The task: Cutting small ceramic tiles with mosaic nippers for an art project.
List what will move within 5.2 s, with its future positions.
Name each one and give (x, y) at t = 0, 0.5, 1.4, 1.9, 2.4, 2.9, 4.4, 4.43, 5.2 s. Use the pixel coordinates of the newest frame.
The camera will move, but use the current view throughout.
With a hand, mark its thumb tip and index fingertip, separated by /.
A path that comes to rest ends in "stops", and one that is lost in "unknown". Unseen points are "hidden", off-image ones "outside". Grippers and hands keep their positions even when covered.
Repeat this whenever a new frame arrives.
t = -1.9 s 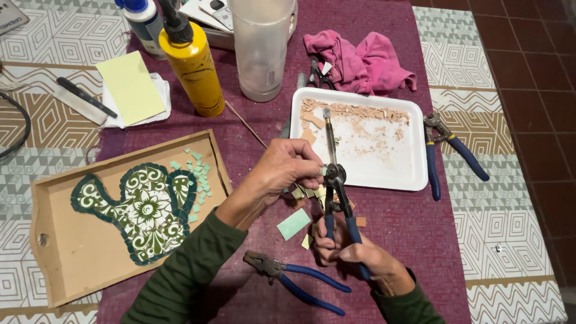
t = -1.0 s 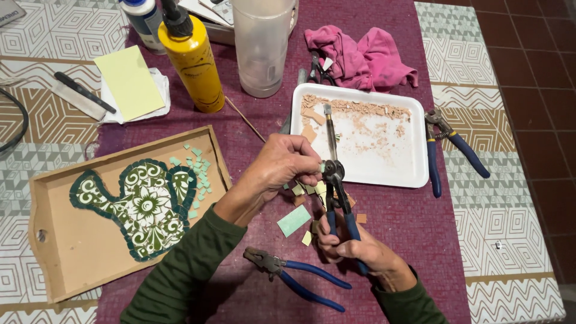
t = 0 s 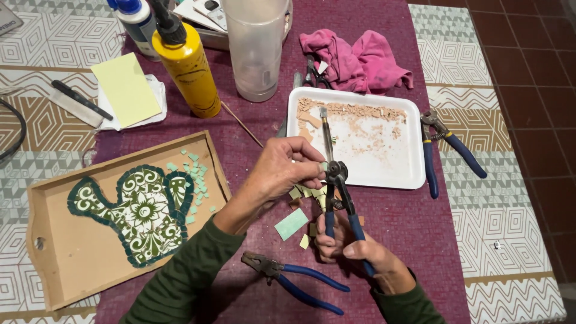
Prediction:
blue-handled wheeled mosaic nippers: (339, 193) (337, 194) (337, 197) (335, 197) (333, 196) (334, 197) (346, 181) stops
left hand: (321, 171)/(322, 164) (321, 171)/(321, 166) (320, 175)/(320, 169) (318, 174)/(318, 168) (312, 174)/(315, 169) (317, 176)/(317, 171) (323, 165)/(327, 154) (323, 165)/(325, 155) (330, 176)/(337, 157)
right hand: (348, 252)/(320, 228) (346, 253)/(322, 230) (345, 252)/(325, 240) (343, 256)/(320, 235) (337, 250)/(326, 238) (339, 254)/(323, 239) (345, 229)/(332, 215) (345, 230)/(332, 217) (346, 233)/(333, 220)

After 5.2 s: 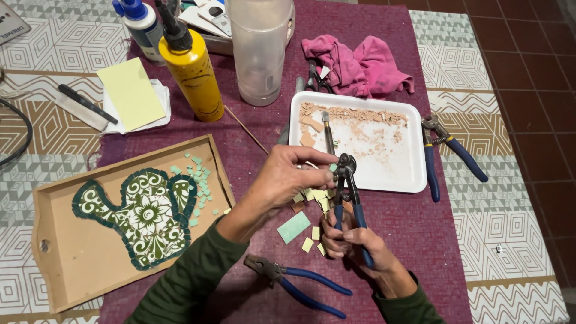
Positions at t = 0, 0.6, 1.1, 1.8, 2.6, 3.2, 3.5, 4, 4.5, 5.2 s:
blue-handled wheeled mosaic nippers: (347, 185) (349, 185) (349, 188) (343, 192) (337, 198) (334, 198) (336, 196) stops
small mint-green tile piece: (333, 167) (322, 157) (327, 169) (325, 168) (322, 172) (318, 172) (322, 171) (325, 166) (320, 166) (326, 167)
left hand: (329, 179)/(337, 160) (322, 165)/(327, 152) (323, 168)/(327, 161) (321, 170)/(323, 166) (320, 174)/(322, 169) (316, 173)/(319, 170) (319, 173)/(322, 167) (320, 168)/(320, 168) (316, 171)/(320, 165) (320, 176)/(325, 166)
right hand: (346, 236)/(333, 223) (347, 235)/(335, 222) (349, 243)/(333, 224) (342, 249)/(328, 228) (344, 254)/(324, 236) (341, 251)/(329, 237) (346, 249)/(328, 235) (350, 248)/(329, 233) (350, 246)/(331, 231) (344, 252)/(327, 231)

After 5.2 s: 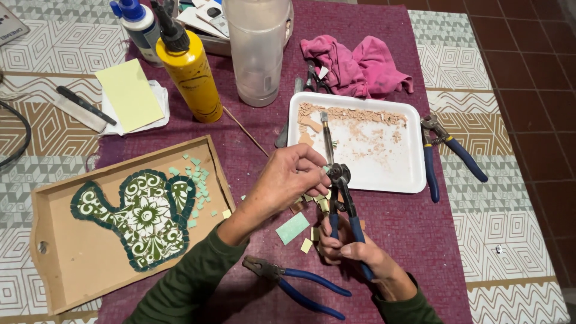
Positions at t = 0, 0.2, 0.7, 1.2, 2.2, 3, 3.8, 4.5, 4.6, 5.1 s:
left hand: (321, 177)/(325, 167) (322, 177)/(324, 171) (321, 177)/(322, 173) (319, 178)/(321, 174) (314, 154)/(330, 159) (328, 170)/(332, 162) (321, 170)/(320, 165) (322, 176)/(320, 170) stops
right hand: (345, 253)/(328, 233) (345, 255)/(328, 232) (346, 255)/(326, 232) (342, 254)/(330, 236) (351, 239)/(335, 229) (348, 240)/(333, 229) (349, 243)/(334, 228) (346, 253)/(325, 229) (347, 255)/(325, 229) (341, 254)/(331, 237)

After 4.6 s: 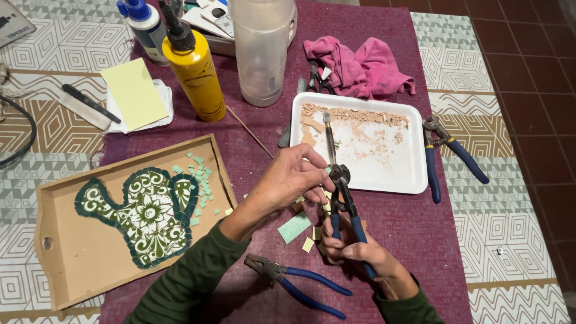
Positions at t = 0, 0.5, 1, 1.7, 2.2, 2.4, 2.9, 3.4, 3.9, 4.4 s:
small mint-green tile piece: (328, 170) (325, 169) (323, 164) (213, 190) stops
small mint-green tile piece: hidden hidden hidden (260, 204) (260, 204) (260, 204) (294, 181) (317, 172) (316, 177) (316, 178)
left hand: (324, 177)/(323, 170) (322, 178)/(320, 172) (317, 168)/(328, 161) (209, 195)/(211, 192) (244, 192)/(247, 190) (261, 192)/(266, 195) (294, 179)/(295, 174) (310, 169)/(317, 165) (314, 181)/(317, 160) (315, 182)/(318, 174)
right hand: (349, 255)/(328, 229) (343, 254)/(334, 237) (356, 243)/(335, 230) (354, 249)/(333, 233) (346, 248)/(324, 228) (347, 248)/(326, 228) (344, 248)/(326, 222) (345, 245)/(327, 226) (345, 248)/(328, 228) (343, 250)/(324, 231)

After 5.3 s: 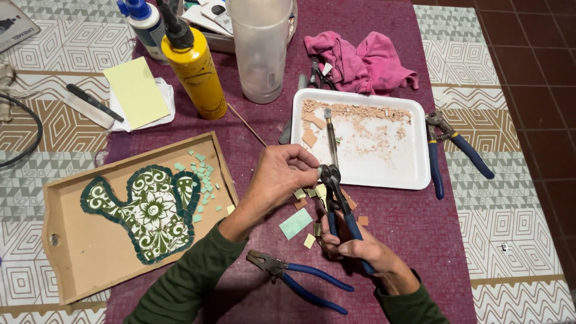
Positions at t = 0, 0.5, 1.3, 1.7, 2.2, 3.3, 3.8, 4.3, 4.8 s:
blue-handled wheeled mosaic nippers: (335, 195) (335, 195) (334, 197) (334, 197) (334, 197) (340, 194) (345, 187) (343, 189) (339, 192)

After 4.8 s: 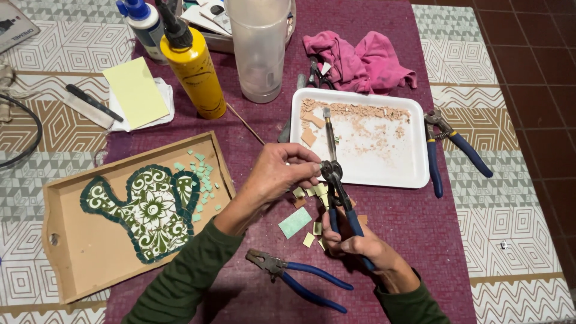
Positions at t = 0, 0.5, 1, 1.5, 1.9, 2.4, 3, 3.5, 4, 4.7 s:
right hand: (348, 249)/(325, 227) (347, 249)/(325, 234) (338, 243)/(328, 236) (336, 232)/(331, 228) (341, 230)/(336, 222) (340, 240)/(330, 225) (341, 248)/(324, 231) (343, 247)/(324, 228) (342, 245)/(323, 230) (335, 241)/(331, 230)

